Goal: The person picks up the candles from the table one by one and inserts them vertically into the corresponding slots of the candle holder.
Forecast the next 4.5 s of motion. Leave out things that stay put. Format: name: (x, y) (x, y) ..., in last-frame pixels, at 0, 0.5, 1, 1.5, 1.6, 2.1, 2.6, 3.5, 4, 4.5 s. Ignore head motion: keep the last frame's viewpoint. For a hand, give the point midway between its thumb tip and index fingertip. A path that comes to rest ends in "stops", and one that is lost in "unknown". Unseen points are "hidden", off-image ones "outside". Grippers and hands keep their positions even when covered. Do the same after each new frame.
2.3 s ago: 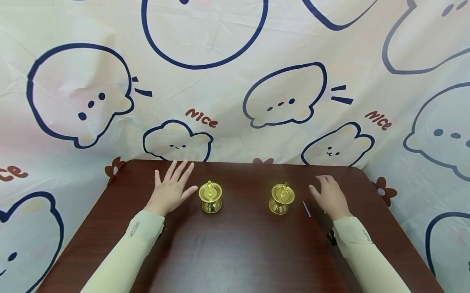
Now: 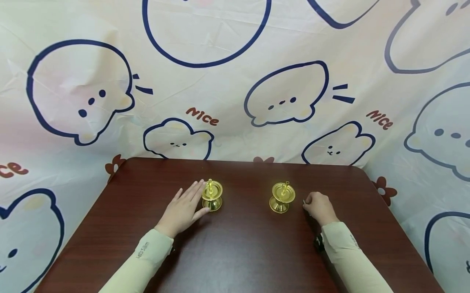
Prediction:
thin blue candle: (305, 203) (305, 204) (304, 203) (307, 202) (307, 202) (309, 204) (307, 205) (306, 202) (300, 203) (288, 204)
right hand: (302, 207) (305, 207) (302, 207) (303, 202) (302, 201) (302, 199) (302, 199) (300, 196) (294, 196) (283, 197)

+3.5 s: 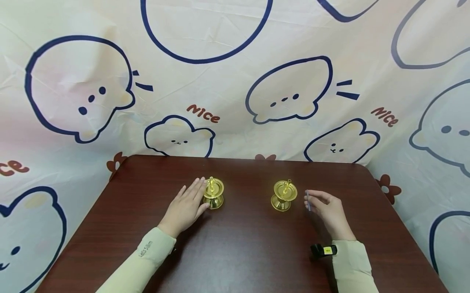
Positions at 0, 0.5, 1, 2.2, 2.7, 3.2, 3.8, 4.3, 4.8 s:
thin blue candle: (308, 201) (302, 202) (290, 202) (268, 199) (262, 196) (259, 187) (250, 184) (247, 181) (241, 178)
right hand: (302, 194) (296, 195) (284, 196) (262, 192) (256, 190) (254, 182) (247, 178) (242, 176) (237, 173)

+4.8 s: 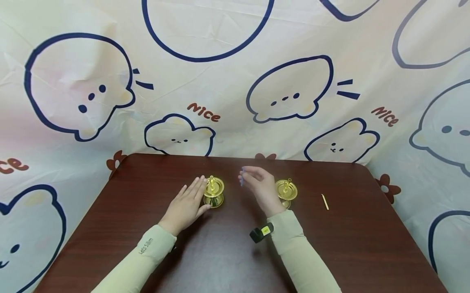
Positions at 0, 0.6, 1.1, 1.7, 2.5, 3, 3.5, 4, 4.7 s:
thin blue candle: (242, 177) (235, 173) (232, 170) (226, 169) (221, 167) (217, 167) (214, 167) stops
right hand: (238, 172) (231, 169) (228, 166) (222, 163) (216, 161) (213, 163) (210, 163) (208, 164) (206, 165)

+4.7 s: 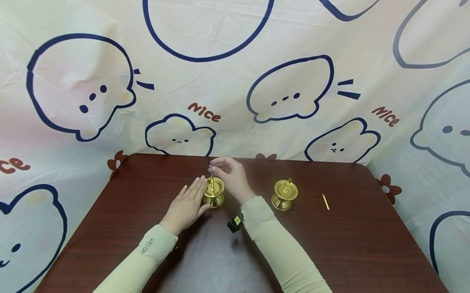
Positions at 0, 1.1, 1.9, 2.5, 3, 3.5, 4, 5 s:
right hand: (207, 165) (206, 169) (206, 170) (209, 170) (220, 174) (233, 176) (248, 175) (283, 169)

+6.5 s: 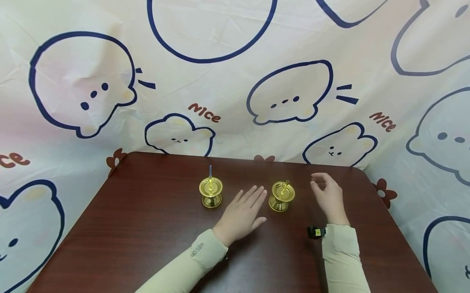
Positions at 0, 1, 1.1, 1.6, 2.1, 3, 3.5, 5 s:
left hand: (261, 205) (270, 206) stops
right hand: (308, 178) (318, 193) (317, 194) (317, 200) (316, 201) (317, 203) (317, 204) (316, 195)

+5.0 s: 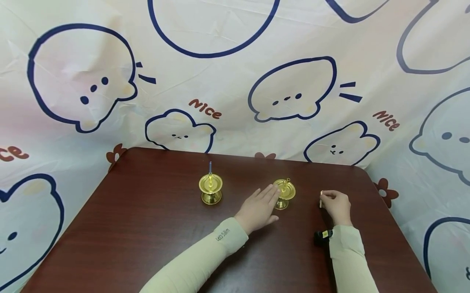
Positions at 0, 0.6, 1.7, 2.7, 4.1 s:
thin yellow candle: (321, 199) (316, 198) (309, 194) (307, 188) (304, 178)
right hand: (317, 194) (312, 192) (306, 189) (302, 183) (301, 173)

